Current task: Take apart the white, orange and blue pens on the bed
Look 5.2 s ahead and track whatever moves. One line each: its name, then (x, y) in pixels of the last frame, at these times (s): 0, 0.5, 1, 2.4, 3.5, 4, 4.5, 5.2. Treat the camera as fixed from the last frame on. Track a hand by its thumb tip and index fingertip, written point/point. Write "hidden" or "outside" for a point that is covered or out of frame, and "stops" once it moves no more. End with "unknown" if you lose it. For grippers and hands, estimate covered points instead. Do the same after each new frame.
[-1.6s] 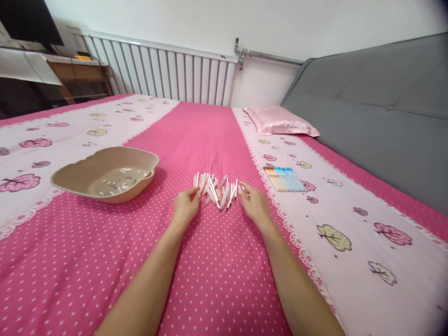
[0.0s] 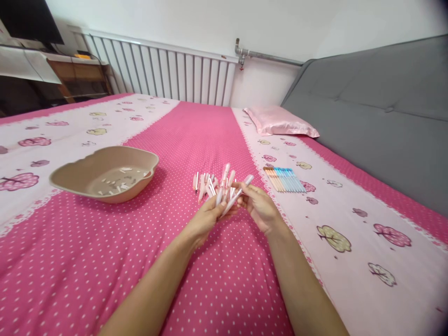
white pen with lilac end: (237, 196) (241, 190) (240, 186) (240, 183) (241, 184) (244, 187) (237, 193) hidden
white pen with pink end: (228, 187) (220, 188) (223, 189) (219, 186) (218, 186) (221, 187) (221, 187) (192, 181)
white pen with pale pink end: (223, 185) (217, 186) (218, 186) (215, 185) (215, 185) (217, 186) (218, 186) (187, 178)
left hand: (230, 201)/(235, 197) (234, 207)/(229, 198) (233, 204)/(229, 202) (232, 201)/(232, 198) (228, 200)/(231, 208) (233, 203)/(233, 202) (231, 204)/(231, 210) (196, 189)/(190, 198)
right hand: (241, 183)/(234, 186) (246, 178)/(239, 182) (238, 183)/(239, 188) (242, 181)/(238, 180) (241, 185)/(242, 174) (239, 187)/(240, 183) (268, 182)/(270, 178) (252, 185)/(252, 193)

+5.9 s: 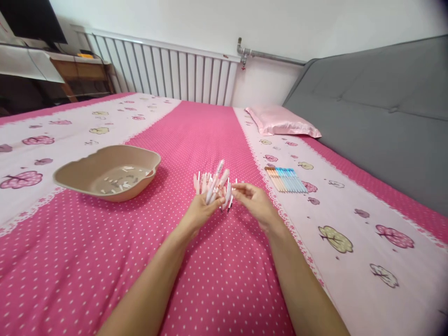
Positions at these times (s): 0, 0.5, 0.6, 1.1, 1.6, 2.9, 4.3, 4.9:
white pen with pink end: (220, 185) (241, 185) (242, 187) (243, 187) (241, 186) (242, 188) (240, 192) (240, 195)
white pen with pale pink end: (215, 181) (222, 181) (214, 180) (205, 185) (213, 189) (216, 192) (219, 194) (219, 195)
left hand: (227, 197)/(222, 204) (228, 195)/(231, 203) (221, 190)/(224, 189) (230, 199)/(223, 194) (234, 203)/(229, 211) (235, 202)/(230, 214) (232, 202)/(235, 213) (235, 207)/(231, 215)
right hand: (236, 190)/(238, 184) (235, 187)/(235, 192) (239, 185)/(239, 191) (240, 184)/(241, 192) (236, 187)/(237, 191) (237, 189)/(239, 186) (242, 184)/(242, 180) (249, 181)/(249, 186)

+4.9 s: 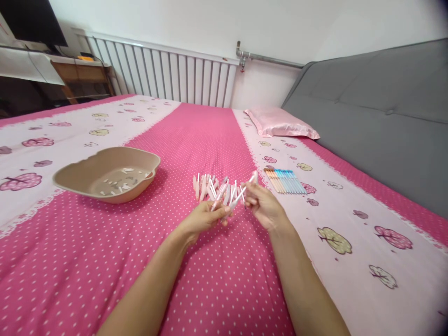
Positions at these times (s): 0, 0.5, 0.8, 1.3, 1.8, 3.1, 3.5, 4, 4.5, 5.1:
white pen with pale pink end: (218, 197) (194, 185) (216, 190) (237, 191) (236, 194) (238, 188) (239, 187) (238, 188) (237, 186) (239, 192)
left hand: (233, 208)/(230, 217) (204, 194)/(199, 194) (218, 204)/(218, 204) (230, 206)/(226, 207) (225, 195)/(232, 205) (218, 190)/(224, 207) (227, 198)/(225, 199) (230, 201)/(224, 193) (216, 188)/(221, 204) (230, 205)/(225, 210)
right hand: (248, 183)/(248, 187) (240, 188)/(239, 192) (229, 195)/(226, 192) (232, 189)/(236, 192) (238, 190)/(233, 184) (241, 184)/(239, 180) (242, 183)/(240, 179) (242, 184)/(240, 179) (247, 180)/(247, 177) (247, 182)/(248, 184)

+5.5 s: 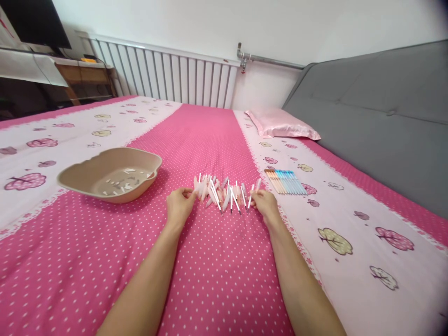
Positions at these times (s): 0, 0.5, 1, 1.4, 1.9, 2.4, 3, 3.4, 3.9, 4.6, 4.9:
bunch of orange and blue pens: (276, 182) (276, 182) (271, 176) (270, 176) (266, 169) (169, 181) (217, 208) (234, 221) (230, 220) (226, 220) (225, 217)
blue pen: hidden hidden hidden hidden hidden (195, 180) (225, 212) (235, 231) (233, 230) (231, 228) (230, 225)
orange pen: hidden hidden hidden hidden hidden hidden (219, 212) (231, 227) (227, 226) (226, 225) (224, 223)
left hand: (197, 192)/(194, 193) (192, 194)/(194, 198) (189, 193)/(187, 193) (190, 194)/(188, 192) (189, 187)/(183, 183) (210, 187)/(210, 187) (227, 214)/(230, 216) (240, 227)/(244, 233) (238, 226)/(241, 232) (237, 228)/(236, 232) (234, 222)/(237, 225)

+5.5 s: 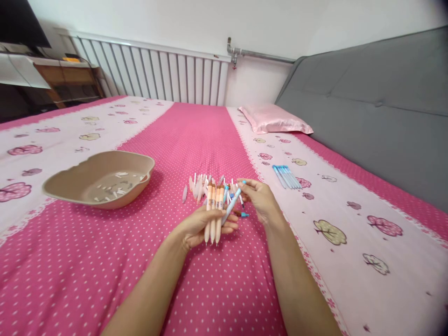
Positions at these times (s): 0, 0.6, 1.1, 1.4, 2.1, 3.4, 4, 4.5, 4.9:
bunch of orange and blue pens: (214, 213) (207, 200) (206, 197) (205, 197) (211, 199) (202, 189) (192, 195) (189, 190) (194, 190)
blue pen: (233, 203) (231, 188) (237, 185) (237, 184) (238, 187) (235, 186) (235, 181) (268, 179) (232, 193)
left hand: (228, 214)/(234, 214) (226, 204)/(220, 203) (226, 201)/(219, 203) (226, 201)/(220, 205) (217, 204)/(211, 212) (221, 199)/(213, 195) (205, 190)/(206, 197) (206, 191)/(200, 198) (213, 199)/(205, 193)
right hand: (237, 184)/(237, 182) (228, 183)/(231, 185) (237, 179)/(238, 181) (237, 180)/(238, 180) (236, 181)/(237, 189) (238, 179)/(239, 178) (249, 175)/(251, 174) (259, 173)/(262, 179) (232, 190)/(235, 189)

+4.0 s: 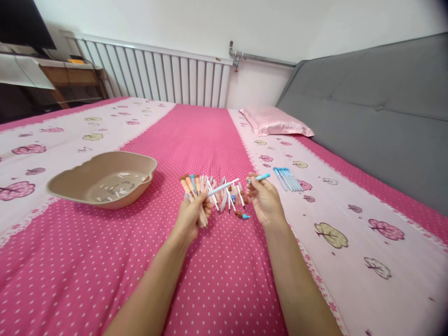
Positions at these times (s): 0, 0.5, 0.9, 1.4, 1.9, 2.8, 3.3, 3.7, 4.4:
bunch of orange and blue pens: (194, 196) (191, 191) (196, 191) (207, 205) (206, 194) (200, 190) (195, 188) (198, 194) (192, 195)
blue pen: (237, 183) (269, 181) (234, 194) hidden hidden hidden hidden hidden hidden
orange pen: hidden hidden hidden (224, 193) (230, 191) (232, 189) (230, 187) (232, 186) (236, 183)
left hand: (207, 192)/(208, 198) (208, 192)/(202, 199) (215, 200)/(206, 194) (224, 206)/(225, 204) (226, 204)/(218, 204) (223, 200)/(216, 198) (220, 196)/(211, 189) (214, 191)/(214, 203) (208, 190)/(206, 200)
right hand: (251, 177)/(253, 176) (260, 175)/(263, 180) (234, 191)/(237, 191) (221, 193)/(221, 196) (229, 185)/(230, 189) (236, 181)/(237, 184) (235, 181)/(235, 182) (234, 182)/(234, 181) (246, 176)/(245, 178)

